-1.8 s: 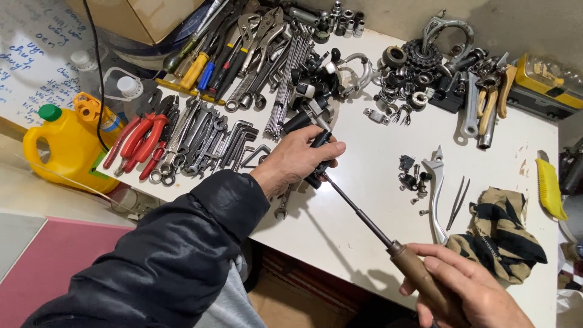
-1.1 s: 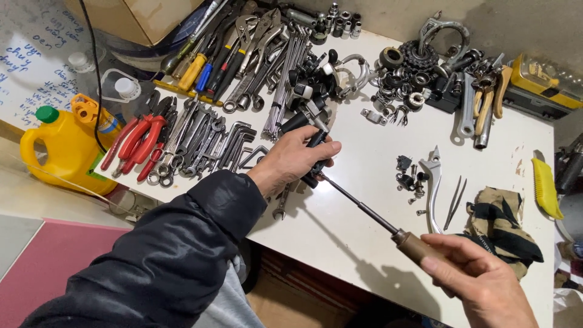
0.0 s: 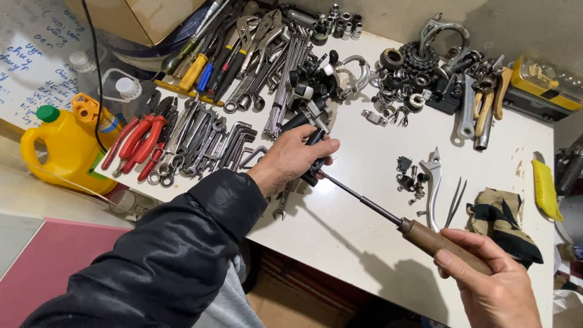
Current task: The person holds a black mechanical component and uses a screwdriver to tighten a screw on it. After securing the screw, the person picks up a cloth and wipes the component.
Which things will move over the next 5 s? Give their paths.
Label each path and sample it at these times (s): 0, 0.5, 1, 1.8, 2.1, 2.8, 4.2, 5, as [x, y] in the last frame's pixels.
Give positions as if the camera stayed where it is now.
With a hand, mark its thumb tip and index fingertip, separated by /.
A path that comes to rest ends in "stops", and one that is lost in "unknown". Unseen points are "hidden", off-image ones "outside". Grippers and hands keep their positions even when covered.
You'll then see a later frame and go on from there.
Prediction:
black mechanical component: [314, 159] [314, 158] [314, 159] [314, 160] [316, 161] [317, 165] [320, 165] [326, 164]
wooden-handled screwdriver: [404, 225] [405, 223] [407, 222] [400, 232] [396, 242] [400, 244] [406, 241] [385, 219]
left hand: [338, 141]/[330, 148] [336, 140]/[329, 147] [337, 140]/[329, 147] [338, 142]/[329, 148] [340, 144]/[332, 149] [337, 154]/[330, 155] [342, 152]/[337, 145] [342, 138]/[336, 146]
right hand: [441, 251]/[442, 233] [440, 256]/[445, 232] [443, 253]/[450, 229] [429, 258]/[429, 237] [430, 254]/[409, 250] [427, 260]/[411, 247] [420, 270]/[420, 243] [393, 247]/[398, 221]

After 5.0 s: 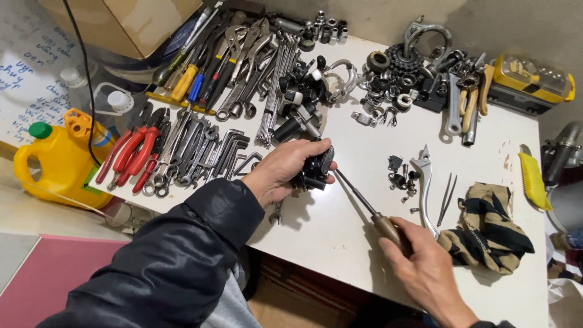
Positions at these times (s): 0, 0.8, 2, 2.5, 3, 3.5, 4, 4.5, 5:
wooden-handled screwdriver: [377, 218] [398, 227] [400, 227] [403, 224] [403, 224] [397, 227] [400, 225] [396, 234] [401, 230]
left hand: [330, 141]/[325, 149] [327, 140]/[330, 145] [330, 142]/[328, 148] [330, 145]/[334, 143] [332, 150]/[333, 145] [338, 160]/[329, 146] [338, 166]/[325, 141] stops
right hand: [386, 244]/[390, 219] [419, 250]/[412, 228] [420, 251]/[413, 228] [412, 257]/[421, 225] [414, 254]/[419, 223] [420, 251]/[416, 229] [403, 254]/[419, 226] [421, 250]/[403, 238] [435, 238]/[413, 228]

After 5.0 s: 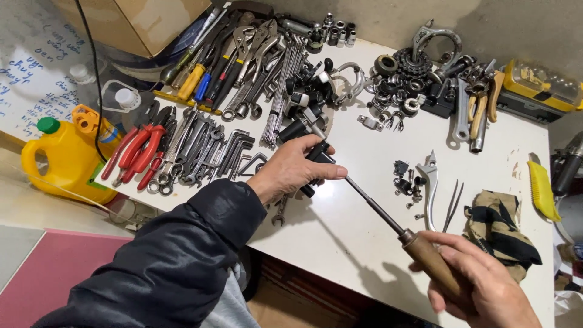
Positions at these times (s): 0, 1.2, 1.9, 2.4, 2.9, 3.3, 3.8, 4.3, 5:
right hand: [441, 247]/[419, 236] [445, 250]/[419, 247] [439, 256]/[440, 231] [438, 254]/[439, 231] [437, 254]/[433, 235] [452, 243]/[428, 234] [450, 245]/[421, 237] [441, 251]/[431, 234] [446, 243]/[428, 234]

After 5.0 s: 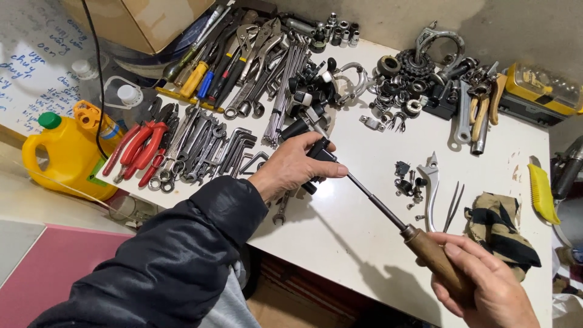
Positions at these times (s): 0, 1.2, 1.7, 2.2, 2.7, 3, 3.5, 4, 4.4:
left hand: [346, 170]/[335, 152] [346, 166]/[334, 141] [346, 166]/[335, 145] [346, 167]/[337, 147] [347, 168]/[337, 151] [347, 168]/[335, 153] [347, 167]/[338, 147] [345, 167]/[333, 142] [346, 169]/[332, 140]
right hand: [448, 245]/[430, 236] [443, 249]/[417, 241] [441, 253]/[423, 233] [427, 265]/[439, 238] [433, 257]/[429, 236] [443, 252]/[415, 242] [436, 255]/[419, 243] [434, 261]/[425, 237] [430, 267]/[427, 237]

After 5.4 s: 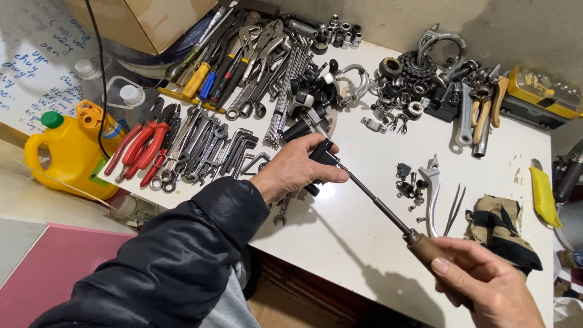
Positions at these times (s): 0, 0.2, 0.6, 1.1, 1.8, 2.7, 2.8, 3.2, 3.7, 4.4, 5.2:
wooden-handled screwdriver: [412, 238] [416, 233] [420, 226] [420, 222] [421, 218] [423, 217] [420, 217] [420, 217] [417, 219] [416, 220] [416, 226]
left hand: [347, 176]/[336, 156] [347, 177]/[336, 157] [345, 176]/[336, 154] [344, 173]/[334, 154] [344, 156]/[335, 148] [332, 142]/[332, 151] stops
right hand: [437, 259]/[429, 242] [459, 247]/[444, 239] [463, 251]/[456, 233] [460, 249]/[462, 234] [470, 242]/[462, 231] [458, 250]/[469, 223] [456, 248]/[466, 224] [456, 252]/[461, 227] [453, 254]/[456, 229] [474, 237]/[456, 232] [461, 242]/[440, 235]

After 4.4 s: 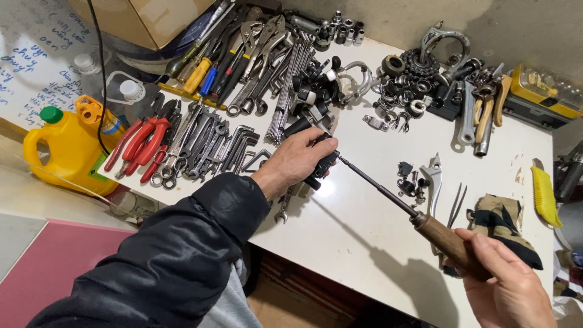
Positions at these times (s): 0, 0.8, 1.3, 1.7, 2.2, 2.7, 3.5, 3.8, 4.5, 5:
wooden-handled screwdriver: [418, 220] [418, 225] [418, 228] [414, 230] [414, 235] [418, 235] [409, 243] [408, 245] [409, 240] [413, 241]
right hand: [476, 237]/[459, 232] [464, 242]/[442, 234] [468, 241]/[438, 237] [444, 264]/[440, 237] [427, 272]/[431, 237] [435, 271]/[439, 238] [432, 274]/[431, 244] [435, 270]/[426, 245] [420, 270]/[426, 245] [426, 265]/[430, 244]

